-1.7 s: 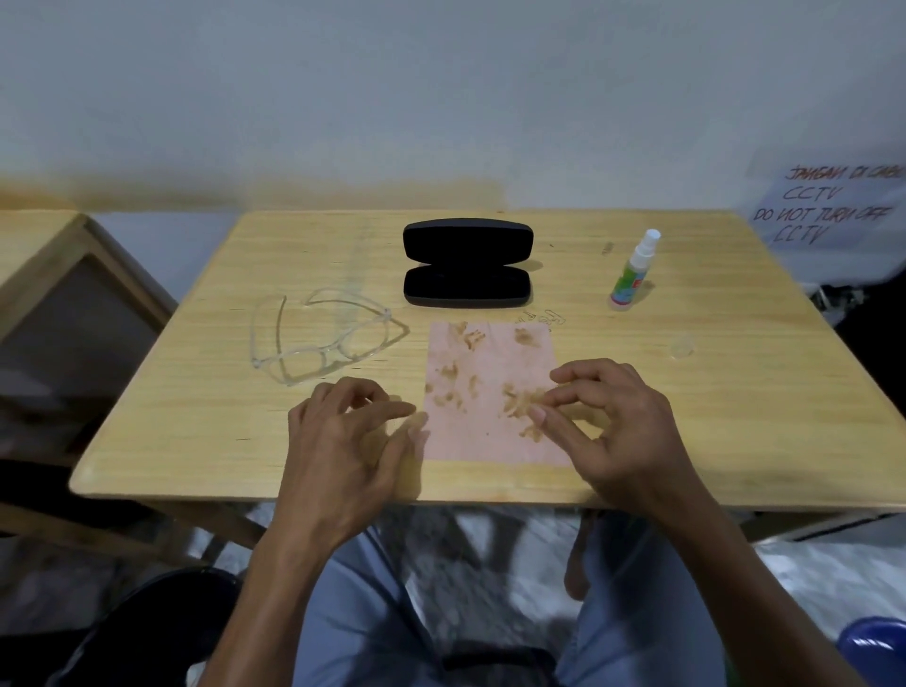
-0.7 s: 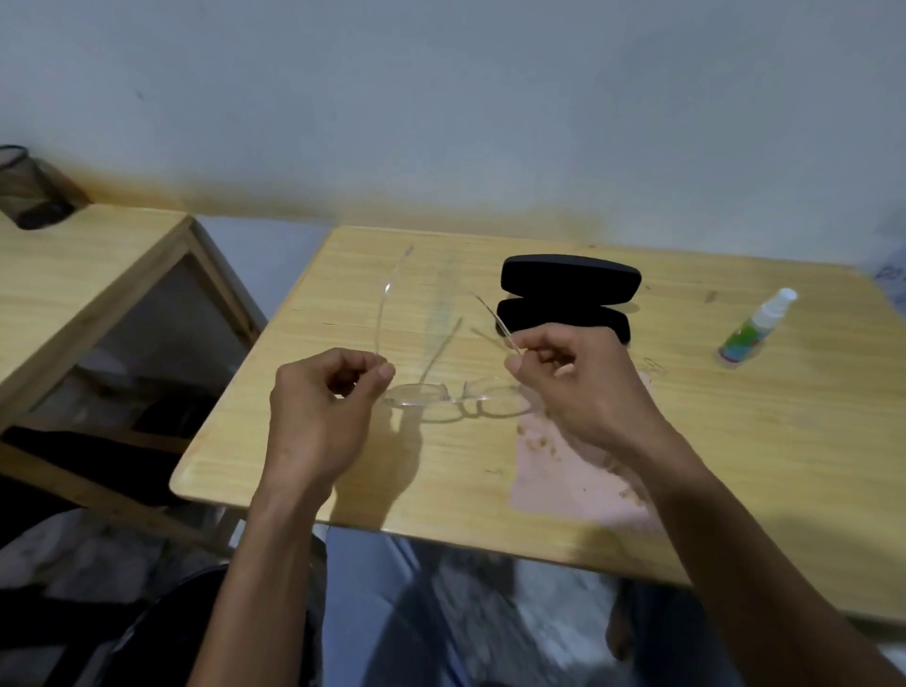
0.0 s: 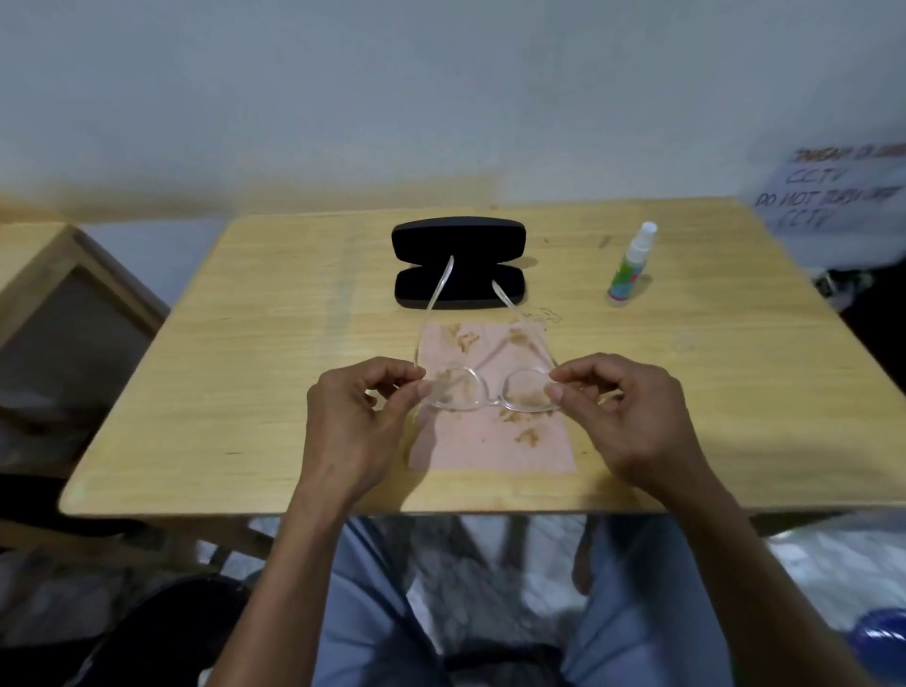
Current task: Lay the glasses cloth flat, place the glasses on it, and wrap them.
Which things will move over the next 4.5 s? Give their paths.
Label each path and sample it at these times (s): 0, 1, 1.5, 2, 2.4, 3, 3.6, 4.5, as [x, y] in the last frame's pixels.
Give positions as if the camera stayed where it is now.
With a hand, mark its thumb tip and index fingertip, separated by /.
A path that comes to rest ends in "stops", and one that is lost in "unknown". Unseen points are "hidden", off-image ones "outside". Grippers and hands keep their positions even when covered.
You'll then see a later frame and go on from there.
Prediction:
pink glasses cloth: [490, 399] [490, 399] [490, 399] [490, 399] [490, 399] [491, 404] [491, 417] [490, 422]
left hand: [426, 381]/[428, 374] [433, 378]/[425, 378] [428, 384]/[420, 379] [392, 339]/[391, 331] [434, 322]/[429, 322] [432, 338]/[429, 346] [414, 372]/[417, 396] [425, 463]/[420, 448]
right hand: [550, 389]/[552, 382] [549, 391]/[553, 373] [551, 400]/[555, 373] [569, 334]/[568, 327] [531, 319]/[539, 319] [544, 346]/[548, 352] [557, 377]/[556, 391] [557, 469]/[560, 451]

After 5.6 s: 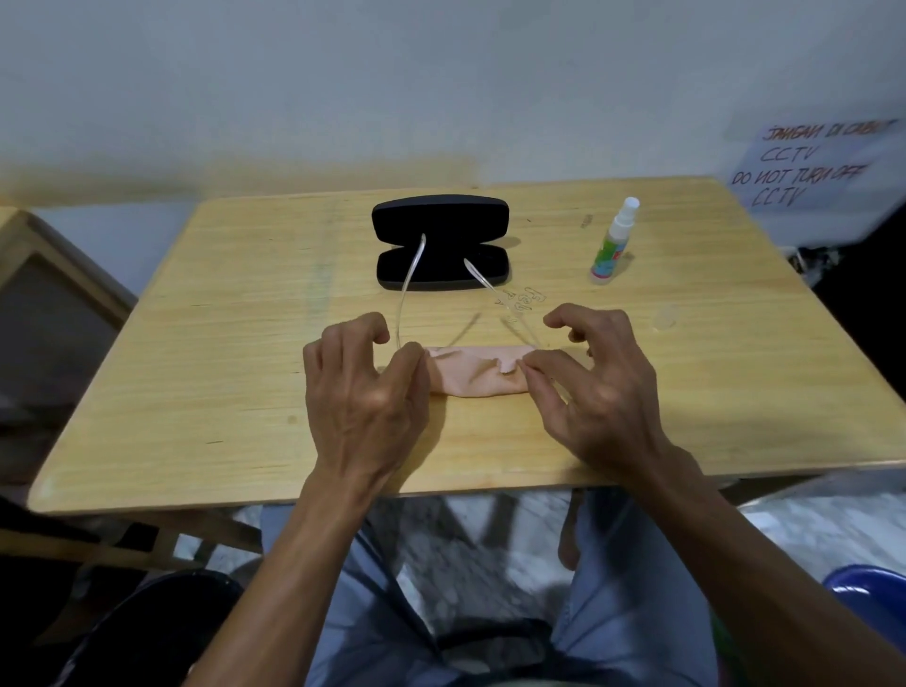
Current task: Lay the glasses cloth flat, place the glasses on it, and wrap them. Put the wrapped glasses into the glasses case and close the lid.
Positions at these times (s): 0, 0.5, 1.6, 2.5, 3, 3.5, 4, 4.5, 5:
clear-framed glasses: [476, 363] [476, 363] [474, 369] [479, 370] [475, 359] [443, 265] stops
pink glasses cloth: [477, 371] [477, 370] [476, 368] [479, 367] [475, 354] [443, 258] stops
left hand: [404, 350]/[404, 357] [363, 348]/[361, 342] [432, 379]/[426, 363] [433, 378]/[431, 361] [419, 363]/[417, 356] [395, 266]/[391, 267] [394, 269]/[392, 267] [402, 266]/[399, 257] [379, 255]/[358, 231]
right hand: [538, 357]/[541, 362] [557, 359]/[565, 336] [519, 372]/[526, 363] [532, 374]/[526, 359] [526, 365]/[526, 353] [491, 266]/[496, 257] [483, 271]/[488, 261] [485, 268]/[485, 253] [499, 225]/[509, 215]

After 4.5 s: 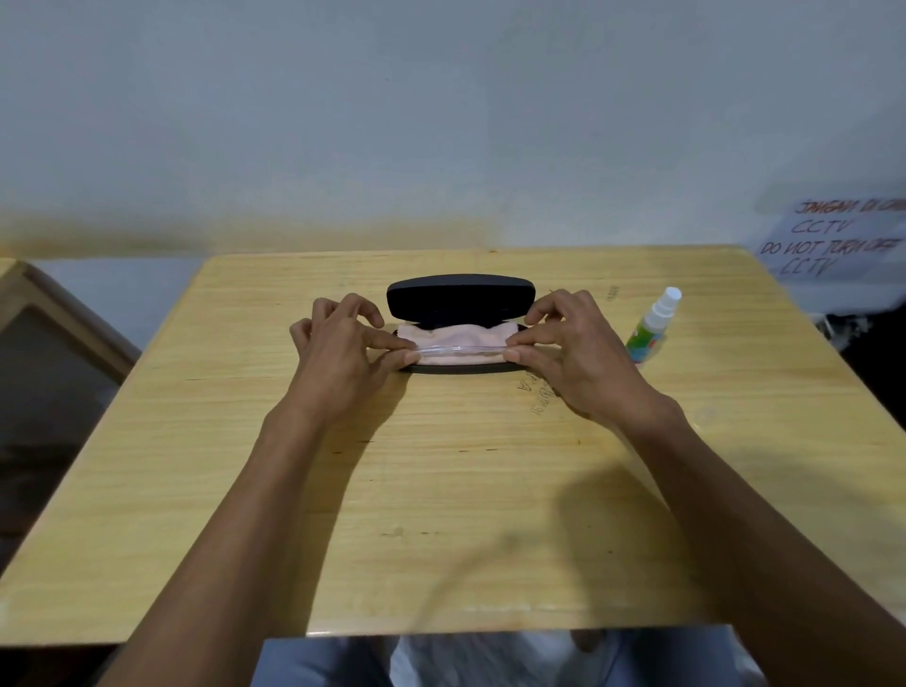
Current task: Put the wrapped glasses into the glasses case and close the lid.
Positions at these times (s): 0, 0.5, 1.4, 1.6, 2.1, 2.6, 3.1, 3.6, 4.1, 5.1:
black glasses case: [460, 322] [460, 322] [460, 330] [459, 335] [459, 345] [464, 345] [453, 257] stops
left hand: [418, 348]/[414, 334] [394, 341]/[372, 309] [412, 294]/[416, 317] [408, 317]/[410, 310] [413, 360]/[413, 321] [433, 366]/[416, 320] [424, 273]/[410, 238] [424, 267]/[410, 234] [427, 268]/[411, 234] [525, 373]/[508, 327]
right hand: [508, 351]/[507, 333] [528, 314]/[537, 299] [506, 299]/[505, 305] [510, 321]/[511, 310] [511, 355]/[509, 317] [501, 366]/[507, 320] [480, 271]/[488, 236] [476, 266]/[483, 235] [474, 267]/[484, 233] [681, 385]/[681, 366]

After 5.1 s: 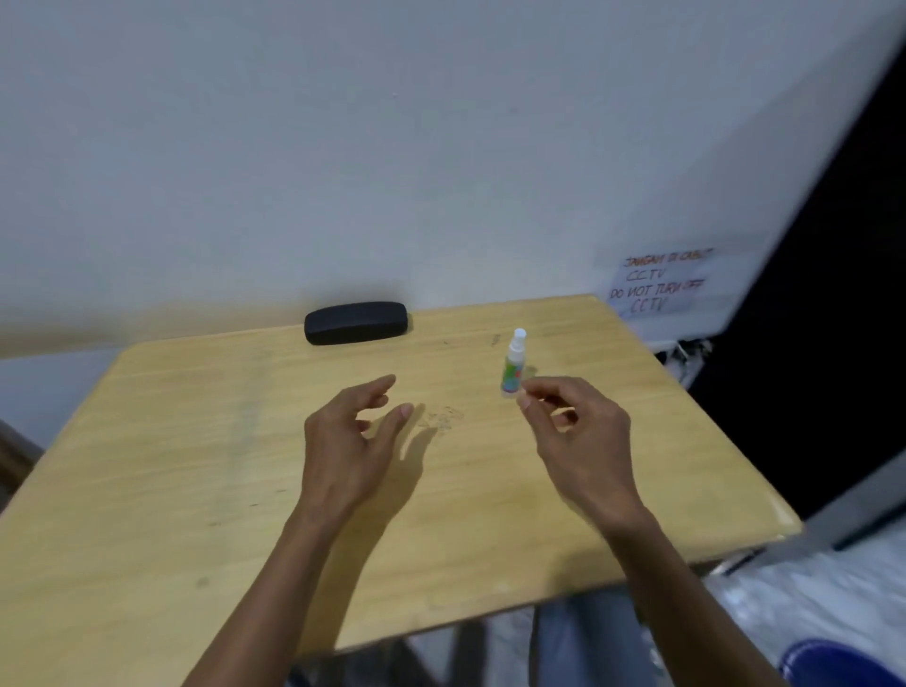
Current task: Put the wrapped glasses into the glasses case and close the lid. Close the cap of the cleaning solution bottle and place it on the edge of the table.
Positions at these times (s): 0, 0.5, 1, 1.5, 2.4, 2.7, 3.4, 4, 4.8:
small spray bottle: [514, 363] [515, 357] [508, 371] [468, 421] [456, 444] [456, 438] [444, 426] [469, 360] [444, 299]
clear bottle cap: hidden hidden [570, 414] [504, 379] [464, 406] [461, 399] [448, 389] [475, 328] [446, 274]
left hand: [409, 407]/[393, 372] [524, 366]/[500, 335] [516, 375]/[503, 347] [470, 439]/[458, 405] [463, 447]/[453, 418] [463, 435]/[454, 411] [453, 427]/[442, 403] [400, 395]/[373, 373] [412, 393]/[382, 371]
right hand: [525, 399]/[523, 384] [555, 427]/[561, 406] [562, 419]/[569, 398] [509, 393]/[513, 359] [468, 420]/[461, 389] [465, 410]/[458, 381] [442, 406]/[444, 367] [466, 342]/[473, 315] [437, 278]/[444, 263]

